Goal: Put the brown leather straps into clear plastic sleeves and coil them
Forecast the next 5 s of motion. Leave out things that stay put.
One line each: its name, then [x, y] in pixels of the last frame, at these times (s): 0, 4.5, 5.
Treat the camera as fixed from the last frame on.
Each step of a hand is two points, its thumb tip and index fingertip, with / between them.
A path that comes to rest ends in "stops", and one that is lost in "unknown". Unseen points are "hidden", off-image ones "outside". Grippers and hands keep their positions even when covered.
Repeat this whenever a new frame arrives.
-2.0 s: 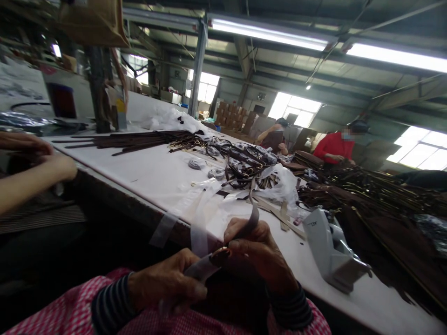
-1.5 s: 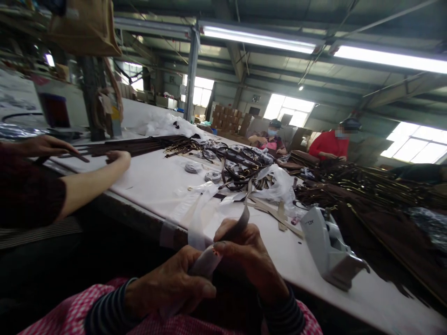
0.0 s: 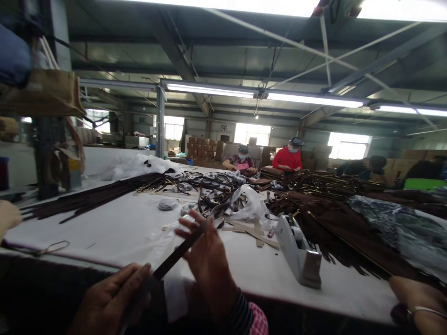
brown leather strap with metal clasps: [180, 251] hidden [142, 147]
clear plastic sleeve: [136, 302] hidden [116, 242]

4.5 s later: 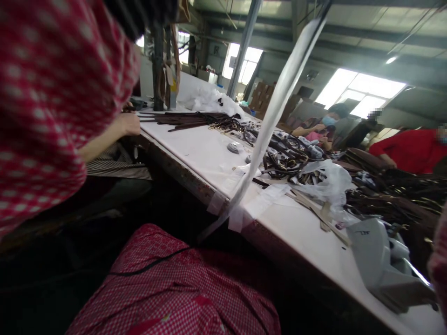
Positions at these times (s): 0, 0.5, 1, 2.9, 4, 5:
brown leather strap with metal clasps: hidden [328, 24] hidden [238, 133] [276, 89] [264, 106]
clear plastic sleeve: hidden [244, 160] [242, 105] [232, 153] [257, 172] [247, 156]

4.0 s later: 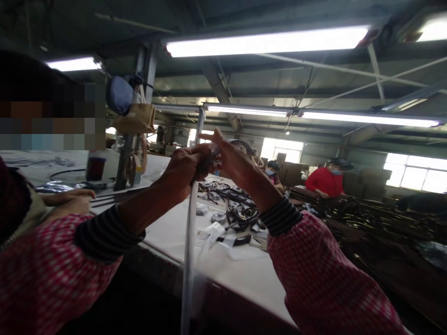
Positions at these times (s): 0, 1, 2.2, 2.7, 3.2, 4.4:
brown leather strap with metal clasps: [193, 191] [195, 193] [205, 180] [196, 239] [216, 263] outside
clear plastic sleeve: [191, 237] [190, 225] [201, 214] [187, 240] [216, 265] outside
left hand: [213, 153]/[213, 157] [210, 171]/[206, 181] [219, 152]/[218, 157] [186, 218]/[188, 223] unknown
right hand: [213, 129]/[198, 141] [219, 151]/[227, 161] [221, 159]/[214, 163] [199, 240]/[213, 248] [225, 271]/[219, 250] outside

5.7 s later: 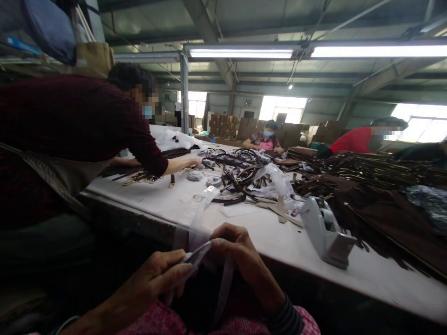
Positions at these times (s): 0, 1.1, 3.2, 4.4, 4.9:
brown leather strap with metal clasps: [199, 253] [192, 234] [229, 205] [234, 222] [233, 222]
clear plastic sleeve: [199, 253] [192, 234] [229, 205] [234, 223] [233, 225]
left hand: [192, 264]/[186, 282] [195, 210]/[197, 231] [227, 184]/[227, 197] [225, 225]/[227, 232] [225, 229]/[228, 228]
right hand: [212, 245]/[212, 242] [204, 223]/[200, 236] [232, 202]/[231, 202] [245, 234]/[237, 220] [242, 231]/[237, 218]

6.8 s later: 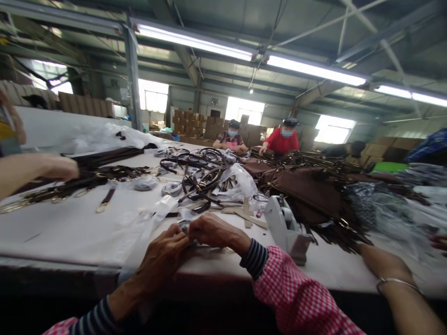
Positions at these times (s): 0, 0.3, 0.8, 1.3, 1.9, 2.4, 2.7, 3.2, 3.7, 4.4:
brown leather strap with metal clasps: [186, 231] [183, 228] [180, 231] [180, 232] [183, 232] [183, 226] [183, 223] [186, 225] [186, 220] [186, 236]
clear plastic sleeve: [186, 231] [183, 228] [179, 230] [179, 231] [183, 231] [183, 226] [183, 222] [185, 224] [183, 221] [186, 236]
left hand: [188, 246]/[192, 250] [184, 247]/[196, 243] [186, 251]/[192, 249] [193, 248]/[189, 252] [189, 247]/[186, 253] [182, 240]/[181, 243] [186, 241]/[186, 238] [187, 238]/[186, 242] [189, 223]/[185, 228] [178, 226]/[182, 230]
right hand: [194, 236]/[192, 241] [186, 239]/[189, 233] [189, 240]/[190, 239] [190, 238]/[186, 240] [186, 238]/[185, 239] [188, 245]/[185, 240] [187, 242]/[186, 238] [216, 220]/[215, 217] [242, 214]/[244, 213] [251, 213]/[246, 215]

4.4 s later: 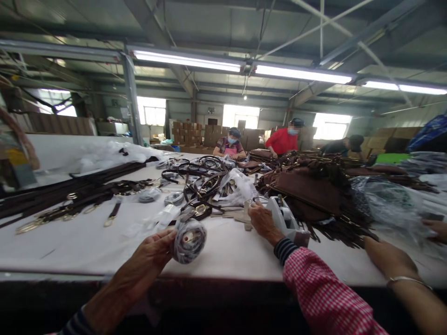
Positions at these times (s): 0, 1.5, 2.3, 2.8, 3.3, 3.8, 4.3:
brown leather strap with metal clasps: [189, 240] [192, 243] [201, 240] [206, 237] [203, 238] [202, 243] [199, 239]
clear plastic sleeve: [189, 240] [192, 243] [200, 240] [205, 235] [203, 236] [202, 243] [198, 239]
piece of clear tape: hidden [214, 251] [206, 245] hidden hidden hidden hidden
left hand: [181, 231]/[185, 235] [185, 232]/[190, 233] [204, 241]/[201, 243] [207, 251]/[207, 255] [208, 250]/[204, 241] [209, 252]/[201, 233] [210, 248]/[204, 226]
right hand: [252, 215]/[248, 217] [207, 252]/[210, 259] [209, 255]/[203, 260] [206, 267]/[206, 269] [208, 251]/[205, 254] [204, 254]/[204, 244] [204, 240]/[205, 237]

